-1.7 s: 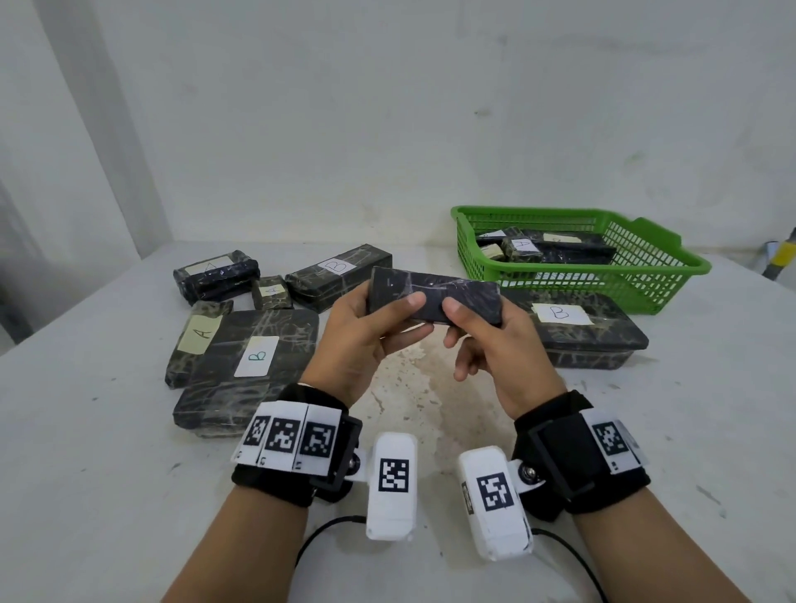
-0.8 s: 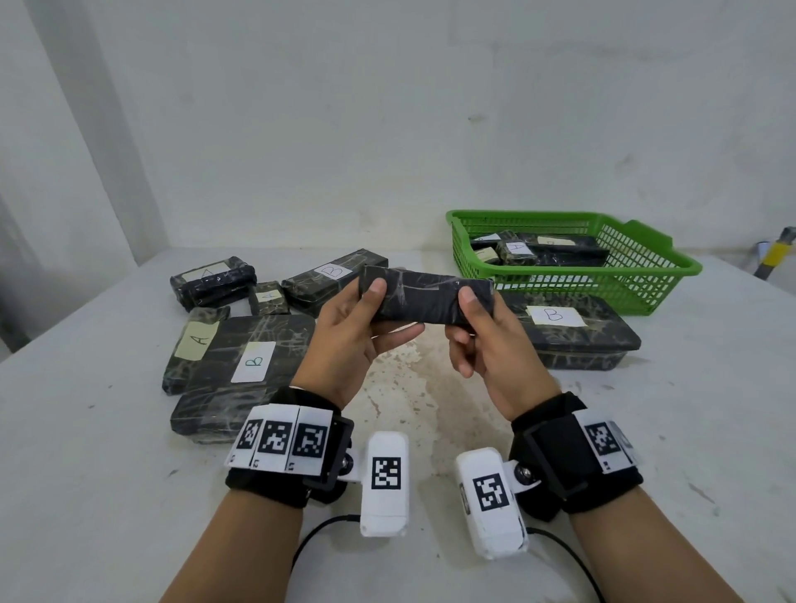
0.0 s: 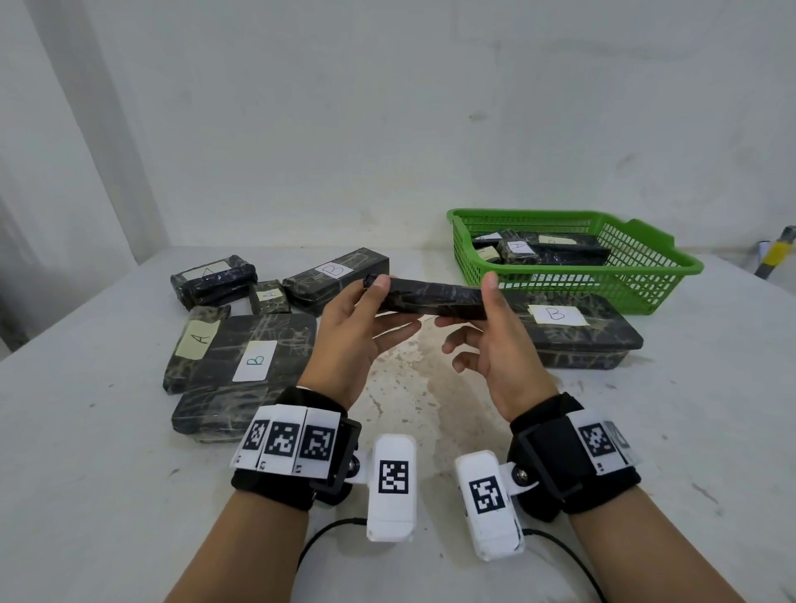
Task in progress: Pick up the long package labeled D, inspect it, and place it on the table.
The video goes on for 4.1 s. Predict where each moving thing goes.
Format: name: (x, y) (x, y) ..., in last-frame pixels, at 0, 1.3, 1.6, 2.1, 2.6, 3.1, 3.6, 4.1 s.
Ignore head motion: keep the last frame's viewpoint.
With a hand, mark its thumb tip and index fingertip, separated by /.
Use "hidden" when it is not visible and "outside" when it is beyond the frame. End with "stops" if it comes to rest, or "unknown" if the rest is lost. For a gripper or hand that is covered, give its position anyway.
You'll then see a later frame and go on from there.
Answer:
slim black package with white label D: (430, 298) (440, 312) (439, 316) (442, 321) (426, 306) (439, 287) (437, 298) (433, 309)
left hand: (384, 280)/(402, 288) (405, 288)/(420, 303) (408, 287)/(425, 306) (417, 293)/(429, 310) (396, 299)/(389, 279) (400, 281)/(399, 283) (421, 299)/(434, 274) (419, 296)/(437, 295)
right hand: (491, 271)/(444, 292) (474, 281)/(462, 310) (458, 284)/(451, 302) (447, 293)/(448, 305) (483, 276)/(450, 296) (485, 274)/(448, 273) (467, 285)/(423, 280) (458, 289)/(416, 302)

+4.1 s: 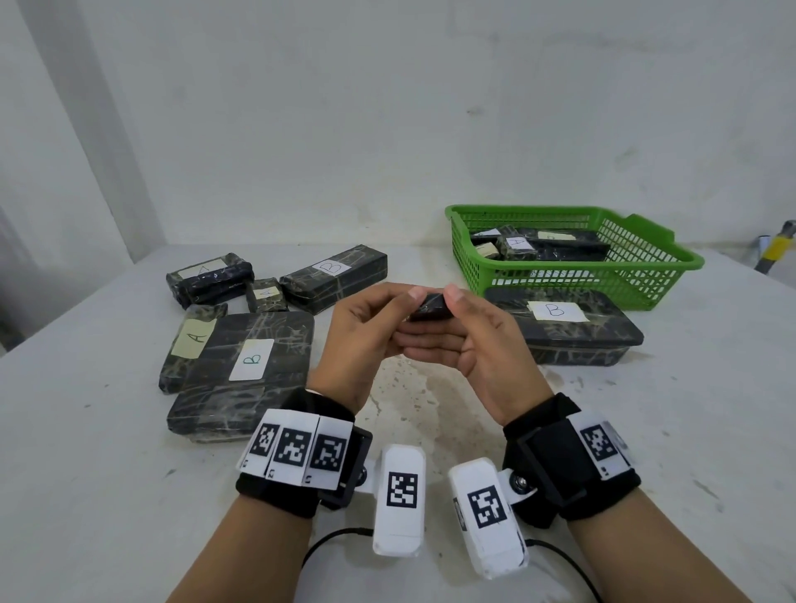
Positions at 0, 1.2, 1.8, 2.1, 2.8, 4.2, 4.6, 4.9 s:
slim black package with white label D: (430, 306) (426, 313) (409, 293) (432, 293) (435, 301) (388, 283) (437, 296) (478, 298)
left hand: (416, 292)/(434, 292) (417, 296)/(417, 284) (414, 319)/(405, 273) (436, 322)/(437, 290) (418, 291)/(444, 285) (338, 273)/(332, 265) (393, 306)/(389, 311) (447, 329)/(433, 312)
right hand: (456, 285)/(414, 299) (444, 290)/(410, 298) (445, 293)/(442, 276) (433, 309)/(430, 286) (459, 282)/(438, 291) (448, 312)/(444, 303) (486, 290)/(493, 283) (519, 268)/(542, 269)

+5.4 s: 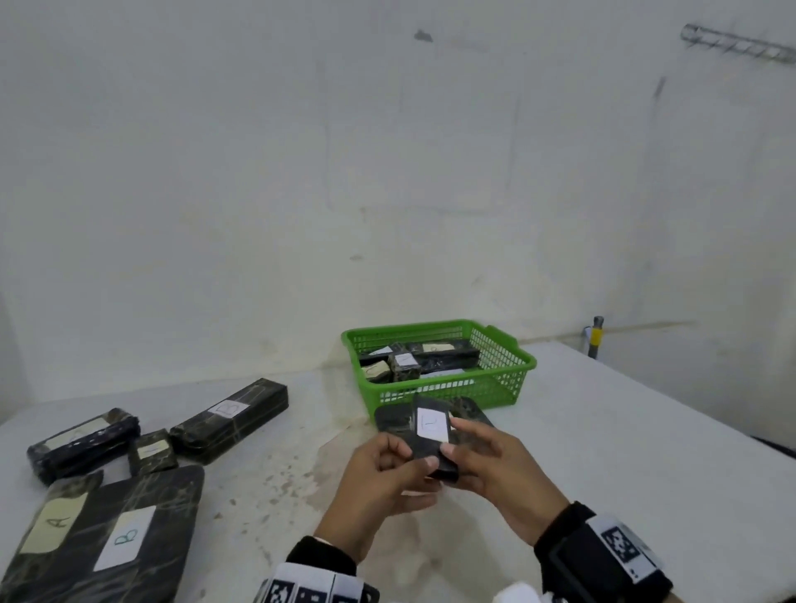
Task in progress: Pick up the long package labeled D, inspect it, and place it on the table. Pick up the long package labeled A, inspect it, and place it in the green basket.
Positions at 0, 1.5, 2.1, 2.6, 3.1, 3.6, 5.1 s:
slim black package with white label D: (434, 435) (505, 436) (499, 439) stops
long dark wrapped package with yellow label A: (52, 528) (52, 528) (52, 528) (52, 528) (65, 523) (81, 465) (184, 462)
left hand: (432, 463)/(410, 458) (362, 449)/(370, 450) (348, 454)/(351, 452) (27, 510)/(38, 508) (48, 543)/(21, 544) (37, 475)/(38, 452) (163, 447)/(148, 445)
right hand: (444, 448)/(445, 419) (515, 437)/(515, 428) (441, 457)/(435, 461) (225, 486)/(228, 481) (192, 487)/(196, 482) (205, 444)/(207, 468) (225, 427)/(224, 434)

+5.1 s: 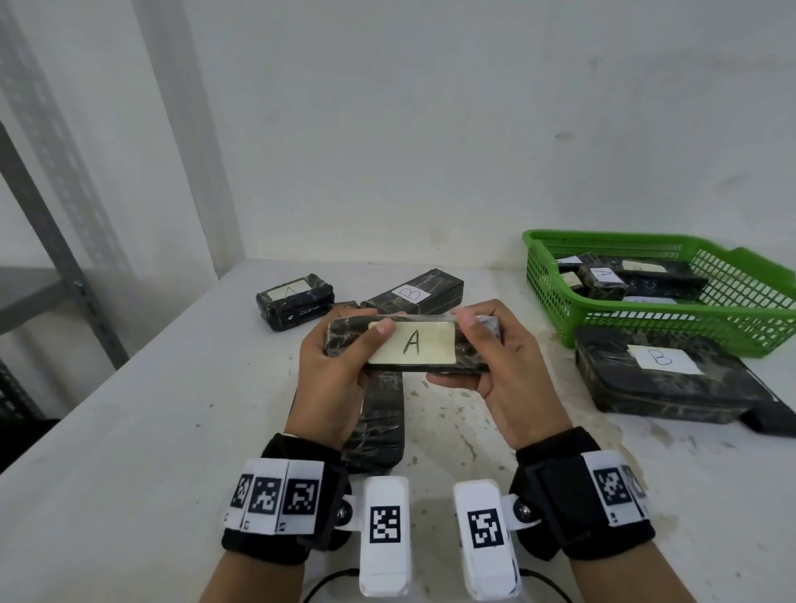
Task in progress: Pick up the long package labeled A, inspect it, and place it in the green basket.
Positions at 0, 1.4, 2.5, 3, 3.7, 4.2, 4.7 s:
long dark wrapped package with yellow label A: (413, 343) (410, 333) (405, 327) (416, 326) (409, 327) (405, 326) (418, 332)
left hand: (395, 323)/(376, 317) (394, 327)/(364, 299) (392, 335)/(343, 299) (386, 331)/(360, 293) (339, 294)/(370, 302) (365, 305)/(363, 309) (383, 317)/(383, 312)
right hand: (463, 317)/(454, 324) (456, 335)/(464, 301) (431, 347)/(462, 290) (443, 337)/(471, 286) (450, 338)/(453, 310) (472, 314)/(456, 326) (475, 312)/(472, 339)

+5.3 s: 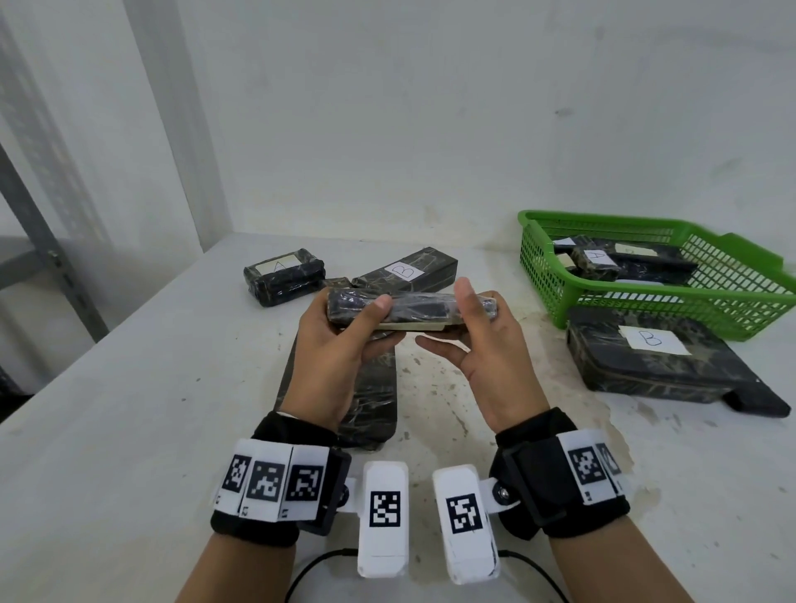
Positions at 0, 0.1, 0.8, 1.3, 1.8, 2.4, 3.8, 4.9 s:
left hand: (387, 295)/(369, 288) (397, 292)/(376, 286) (398, 307)/(378, 293) (381, 292)/(380, 287) (366, 276)/(375, 289) (364, 284)/(372, 276) (376, 288)/(366, 268) (387, 301)/(374, 299)
right hand: (457, 288)/(448, 301) (446, 292)/(456, 305) (435, 301)/(459, 307) (454, 291)/(466, 306) (478, 281)/(473, 301) (490, 270)/(473, 292) (487, 283)/(485, 270) (444, 297)/(482, 295)

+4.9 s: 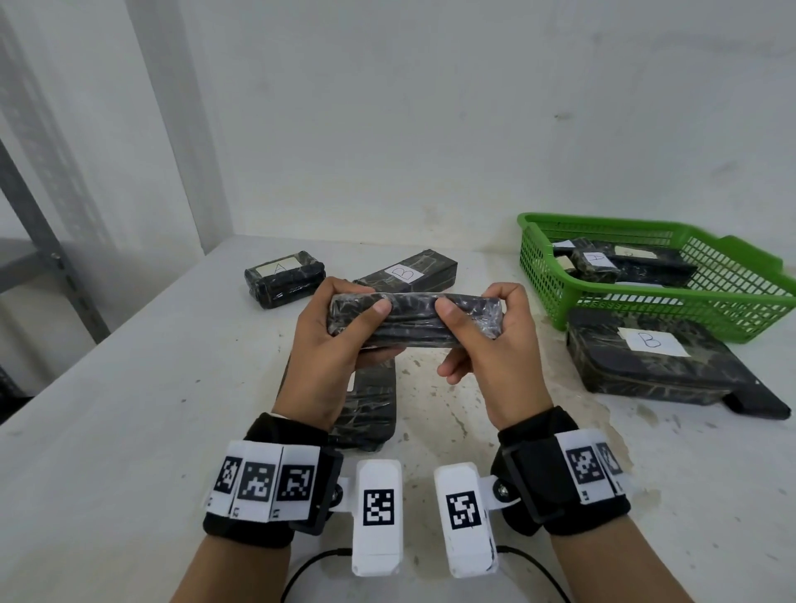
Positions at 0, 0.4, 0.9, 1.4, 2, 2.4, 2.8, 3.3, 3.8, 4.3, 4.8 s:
long dark wrapped package with yellow label A: (415, 320) (412, 316) (417, 308) (407, 301) (408, 306) (408, 312) (412, 316) (411, 316) (412, 310) (395, 295) (433, 281)
left hand: (385, 302)/(373, 300) (390, 308)/(367, 288) (370, 277)/(372, 282) (366, 270)/(354, 290) (375, 295)/(357, 291) (391, 307)/(362, 295) (396, 309)/(366, 297) (398, 313)/(368, 300) (382, 291)/(358, 299) (350, 294)/(333, 292) (365, 281)/(354, 255)
right hand: (443, 299)/(480, 297) (431, 311)/(477, 293) (432, 321)/(456, 312) (478, 286)/(460, 298) (471, 286)/(456, 301) (446, 296)/(451, 305) (433, 304)/(452, 308) (422, 312)/(450, 307) (454, 295)/(456, 306) (481, 279)/(465, 271) (478, 287)/(455, 275)

